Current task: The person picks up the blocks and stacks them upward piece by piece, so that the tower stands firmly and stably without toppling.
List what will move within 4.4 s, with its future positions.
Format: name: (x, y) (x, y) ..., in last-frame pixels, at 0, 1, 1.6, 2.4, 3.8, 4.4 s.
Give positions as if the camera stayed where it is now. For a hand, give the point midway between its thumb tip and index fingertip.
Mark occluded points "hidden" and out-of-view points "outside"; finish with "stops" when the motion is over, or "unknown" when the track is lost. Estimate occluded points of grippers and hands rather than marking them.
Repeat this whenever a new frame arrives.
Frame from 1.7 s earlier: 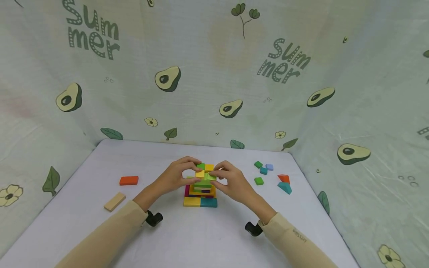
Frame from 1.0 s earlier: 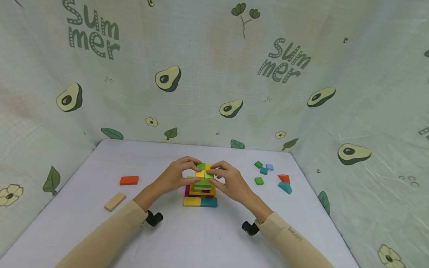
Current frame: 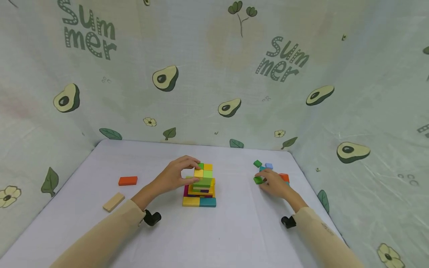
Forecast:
bright green square block: (258, 180) (214, 164) (205, 166) (200, 165) stops
teal square block: (262, 169) (262, 169) (262, 169) (262, 169) (263, 172) (217, 165)
right hand: (260, 183) (213, 168) (208, 169) (203, 167) (264, 174) (218, 167)

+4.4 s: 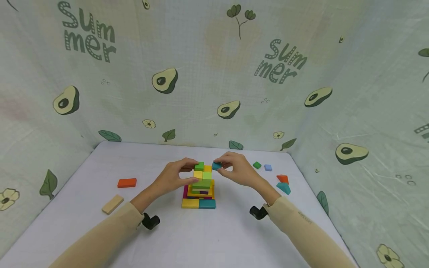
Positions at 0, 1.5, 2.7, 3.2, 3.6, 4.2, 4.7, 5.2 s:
teal square block: (217, 166) (208, 166) stops
dark green square block: (257, 165) (257, 165) (249, 172) (218, 170) (207, 175) (202, 174) (199, 174) (198, 173)
right hand: (217, 168) (250, 164) (249, 175) (219, 174) (208, 179) (204, 179) (201, 179) (200, 178)

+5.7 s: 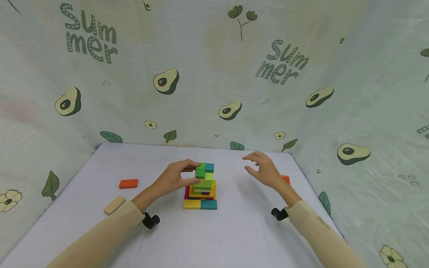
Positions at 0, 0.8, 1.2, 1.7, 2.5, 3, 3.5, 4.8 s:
light blue square block: (266, 170) (262, 172) (233, 170) (213, 174) stops
left hand: (201, 175) (201, 175) (201, 176) (201, 175) (201, 175) (201, 175) (201, 175) (126, 188)
right hand: (245, 165) (264, 173) (236, 173) (214, 179) (211, 179) (210, 175) stops

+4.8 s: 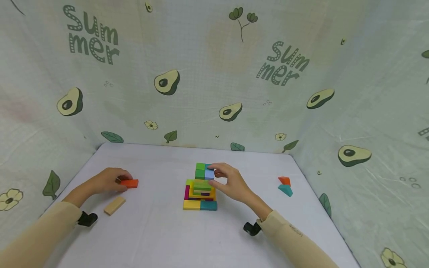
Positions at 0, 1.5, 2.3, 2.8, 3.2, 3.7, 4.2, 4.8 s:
orange rectangular block: (129, 184) (203, 164) stops
natural wood rectangular block: (115, 205) (115, 205) (115, 205) (115, 205) (115, 205) (116, 203) (121, 199) (125, 196)
left hand: (127, 188) (205, 168) (207, 168) (181, 167) (145, 181) (119, 203) (121, 204) (125, 200)

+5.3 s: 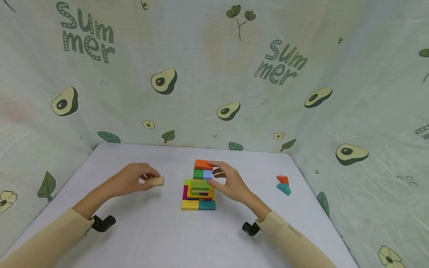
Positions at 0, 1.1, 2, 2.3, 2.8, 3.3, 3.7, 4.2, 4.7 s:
natural wood rectangular block: (155, 181) (202, 171) stops
left hand: (154, 185) (202, 177) (200, 168) stops
right hand: (207, 174) (207, 174) (207, 175) (207, 174) (207, 173) (209, 171) (252, 172) (286, 187) (282, 192)

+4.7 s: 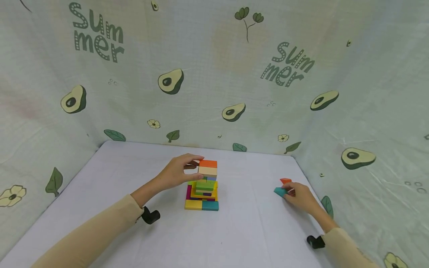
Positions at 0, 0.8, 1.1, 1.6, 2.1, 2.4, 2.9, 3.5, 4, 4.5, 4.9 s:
teal triangular block: (280, 192) (215, 161) (210, 161) stops
orange triangular block: (286, 181) (286, 181) (286, 181) (286, 181) (286, 181) (286, 181) (286, 181) (286, 181) (262, 175) (226, 168) (212, 170)
right hand: (286, 194) (219, 163) (213, 163) (211, 163) (216, 160) (247, 163) (286, 178) (288, 184) (264, 177) (230, 171) (215, 171)

